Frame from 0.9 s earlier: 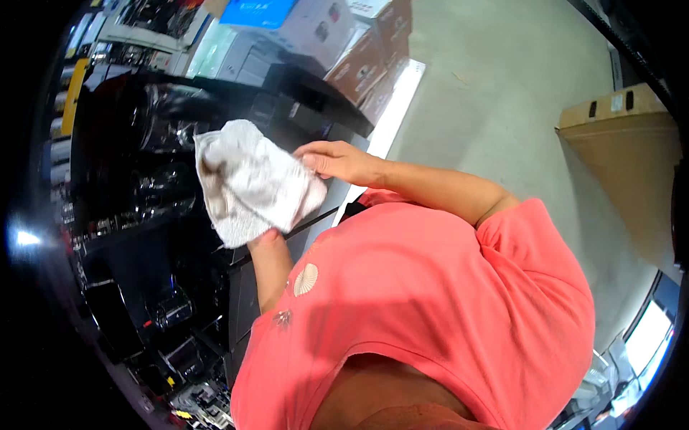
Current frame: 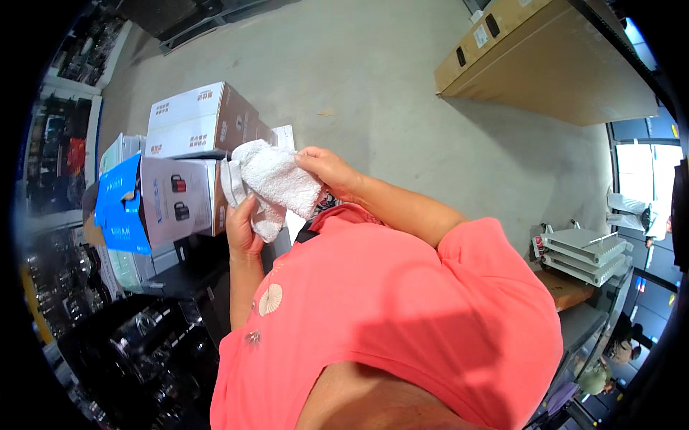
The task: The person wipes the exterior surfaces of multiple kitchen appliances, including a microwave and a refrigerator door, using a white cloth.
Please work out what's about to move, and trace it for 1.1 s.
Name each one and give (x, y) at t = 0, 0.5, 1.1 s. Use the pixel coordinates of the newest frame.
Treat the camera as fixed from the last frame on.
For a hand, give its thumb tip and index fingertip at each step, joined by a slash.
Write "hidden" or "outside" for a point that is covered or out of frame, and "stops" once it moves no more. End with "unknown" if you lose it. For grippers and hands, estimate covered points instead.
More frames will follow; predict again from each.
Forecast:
white cleaning cloth: (273, 185) (247, 108) (283, 31)
left hand: (252, 195)/(251, 176) (244, 128)/(258, 122) (257, 36)/(278, 35)
right hand: (293, 159)/(287, 165) (249, 124)/(258, 107) (295, 8)/(291, 14)

